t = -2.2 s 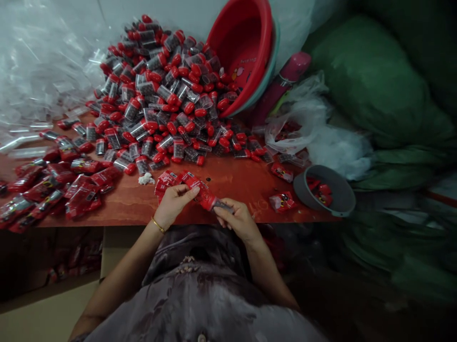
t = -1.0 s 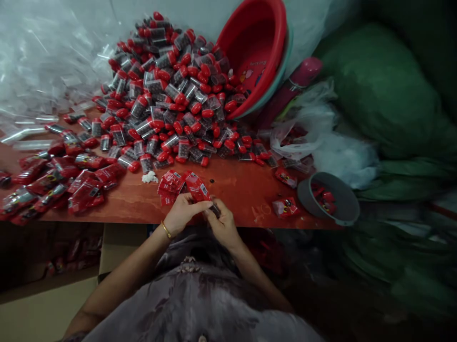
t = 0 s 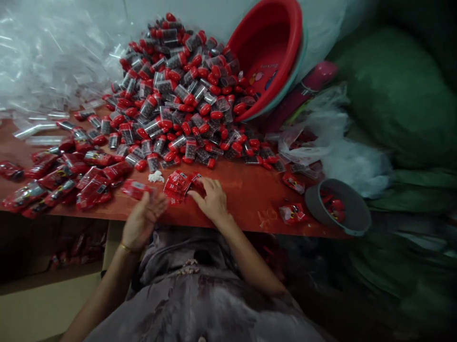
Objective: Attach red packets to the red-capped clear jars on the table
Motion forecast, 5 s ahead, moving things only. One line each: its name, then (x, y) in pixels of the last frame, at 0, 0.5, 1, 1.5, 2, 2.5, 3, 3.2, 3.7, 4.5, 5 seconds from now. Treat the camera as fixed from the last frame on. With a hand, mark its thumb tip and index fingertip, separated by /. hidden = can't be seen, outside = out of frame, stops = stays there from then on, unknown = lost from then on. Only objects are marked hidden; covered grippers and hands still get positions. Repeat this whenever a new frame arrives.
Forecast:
red printed packet sleeve: (198, 184) (209, 190) (207, 187) (207, 188) (200, 188) (180, 183) (190, 185) (198, 191) (205, 198) (200, 196) (199, 194)
red-capped clear jar: hidden hidden hidden hidden hidden (191, 149) (228, 181) (227, 194) (220, 218) (218, 214) (214, 210)
left hand: (146, 190)/(154, 193) (192, 193)/(190, 188) (203, 188)/(201, 191) (205, 193)/(204, 196) (201, 193)/(198, 195) (177, 178)/(174, 186) (188, 181)/(186, 185) (196, 185)/(193, 189) (206, 193)/(200, 200) (199, 189)/(197, 195) (208, 197)/(204, 197)
right hand: (188, 193)/(194, 184) (207, 190)/(201, 191) (211, 196)/(206, 197) (209, 197)/(206, 199) (204, 191)/(203, 202) (184, 151)/(195, 146) (224, 183)/(227, 176) (225, 199)/(224, 194) (220, 220)/(215, 216) (222, 225)/(214, 212) (217, 219)/(211, 206)

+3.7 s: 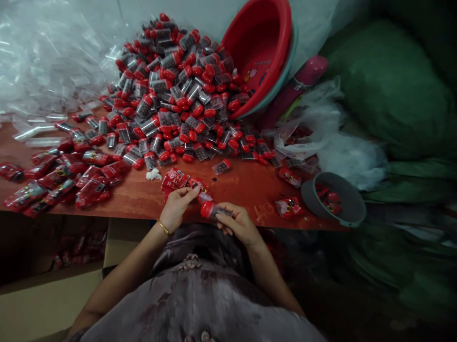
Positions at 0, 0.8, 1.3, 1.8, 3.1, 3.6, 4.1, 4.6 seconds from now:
red printed packet sleeve: (201, 193) (196, 191) (195, 190) (197, 188) (191, 188) (158, 192) hidden hidden
red-capped clear jar: (216, 212) (214, 208) (210, 204) (207, 196) (197, 192) (161, 193) hidden hidden
red-capped clear jar: (222, 167) (222, 167) (222, 167) (222, 167) (222, 167) (222, 167) (225, 181) (231, 185)
left hand: (201, 187)/(196, 195) (195, 184)/(194, 191) (203, 192)/(200, 192) (206, 192)/(201, 197) (201, 190)/(200, 190) (167, 190)/(171, 192) (174, 178)/(170, 172) (176, 178)/(177, 174)
right hand: (215, 214)/(211, 210) (218, 218)/(209, 206) (213, 213)/(207, 200) (211, 206)/(207, 191) (202, 199)/(200, 197) (182, 197)/(187, 196) (215, 191)/(214, 188) (201, 189)/(201, 183)

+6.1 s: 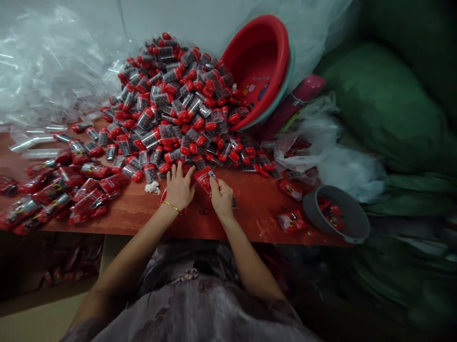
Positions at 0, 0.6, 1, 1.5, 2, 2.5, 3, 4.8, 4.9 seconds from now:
red-capped clear jar: (234, 200) hidden hidden hidden (233, 200) (226, 218) (226, 228) (219, 229) (217, 230)
red printed packet sleeve: (205, 179) (213, 183) (211, 182) (207, 180) (200, 185) (209, 198) (205, 204) stops
left hand: (195, 183)/(193, 167) (192, 181)/(191, 165) (207, 187)/(206, 181) (207, 181)/(207, 181) (202, 182)/(200, 182) (213, 199)/(210, 200) (208, 196)/(206, 207) (199, 195)/(200, 210) (199, 195)/(197, 211)
right hand: (212, 178)/(211, 190) (215, 186)/(212, 187) (215, 187)/(212, 194) (222, 188)/(219, 188) (231, 204)/(235, 196) (229, 225)/(223, 224) (229, 233)/(221, 229) (224, 232)/(217, 231) (223, 232)/(216, 231)

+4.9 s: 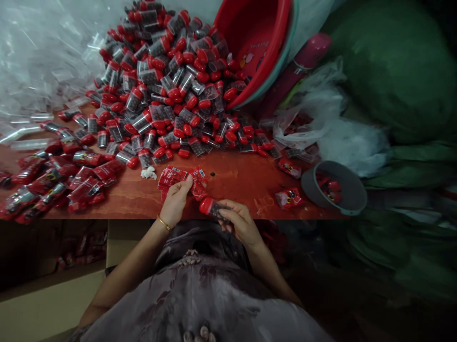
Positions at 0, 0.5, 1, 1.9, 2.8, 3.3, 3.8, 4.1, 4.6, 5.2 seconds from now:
red-capped clear jar: (214, 209) (214, 202) (212, 195) (208, 195) (115, 183) hidden hidden hidden hidden hidden
red printed packet sleeve: (198, 183) (199, 184) (200, 181) (197, 182) (115, 183) hidden hidden hidden hidden hidden
red printed packet sleeve: hidden hidden hidden hidden (194, 176) (197, 178) (196, 183) (191, 185) (169, 173) (188, 181)
red-capped clear jar: hidden hidden hidden hidden hidden hidden hidden hidden (193, 150) (213, 196)
left hand: (193, 176)/(193, 193) (199, 184)/(200, 189) (209, 190)/(208, 190) (203, 191)/(206, 203) (120, 179)/(131, 181) (183, 183)/(184, 183) (195, 183)/(198, 183) (191, 180)/(193, 186) (172, 169)/(172, 176) (188, 178)/(188, 184)
right hand: (219, 210)/(212, 210) (219, 205)/(213, 206) (213, 200)/(207, 198) (206, 199)/(203, 203) (189, 188)/(191, 185) (205, 182)/(202, 179) (203, 186)/(199, 186) (198, 181)/(197, 192) (195, 152)/(201, 148) (217, 199)/(215, 200)

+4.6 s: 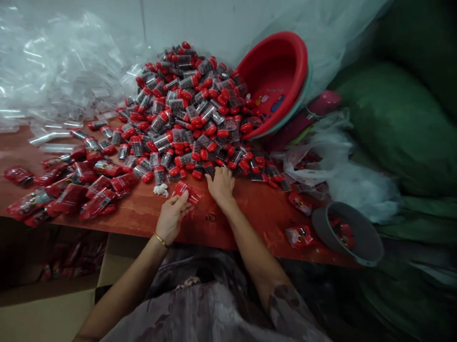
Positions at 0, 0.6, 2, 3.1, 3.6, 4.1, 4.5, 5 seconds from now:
red printed packet sleeve: (187, 195) (204, 206) (203, 203) (144, 190) stops
red-capped clear jar: (208, 172) (227, 224) (215, 216) (144, 190) stops
red-capped clear jar: hidden hidden hidden (216, 211) (220, 209) (226, 207) (226, 207) (224, 214)
red printed packet sleeve: hidden hidden hidden (190, 198) (190, 197) (200, 190) (201, 207) (193, 208)
left hand: (191, 192)/(187, 198) (205, 203)/(202, 208) (215, 211)/(215, 213) (191, 199)/(188, 191) (187, 196)/(186, 191) (194, 201)/(193, 190) (200, 204)/(205, 207) (198, 203)/(192, 206)
right hand: (209, 175)/(215, 171) (231, 229)/(227, 228) (214, 221)/(210, 217) (213, 215)/(215, 202) (203, 210)/(204, 202) (201, 196)/(197, 200) (208, 203)/(208, 217) (230, 212)/(224, 204)

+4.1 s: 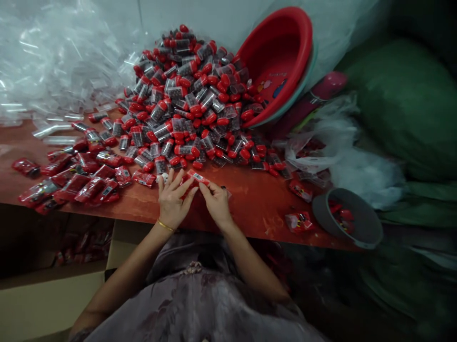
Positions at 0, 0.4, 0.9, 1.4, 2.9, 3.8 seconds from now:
red-capped clear jar: (225, 193) (225, 193) (223, 200) (221, 201) (214, 205) (209, 198)
red printed packet sleeve: (199, 178) (201, 194) (193, 194) (192, 194) (205, 193) (202, 191)
left hand: (194, 188)/(193, 178) (199, 190)/(204, 194) (198, 189)/(192, 193) (193, 188)/(194, 193) (214, 202)/(214, 208) (213, 194)/(214, 203)
right hand: (201, 183)/(197, 188) (207, 189)/(208, 203) (230, 199)/(224, 191) (224, 207)/(221, 194) (218, 209)/(212, 208) (215, 197)/(211, 201)

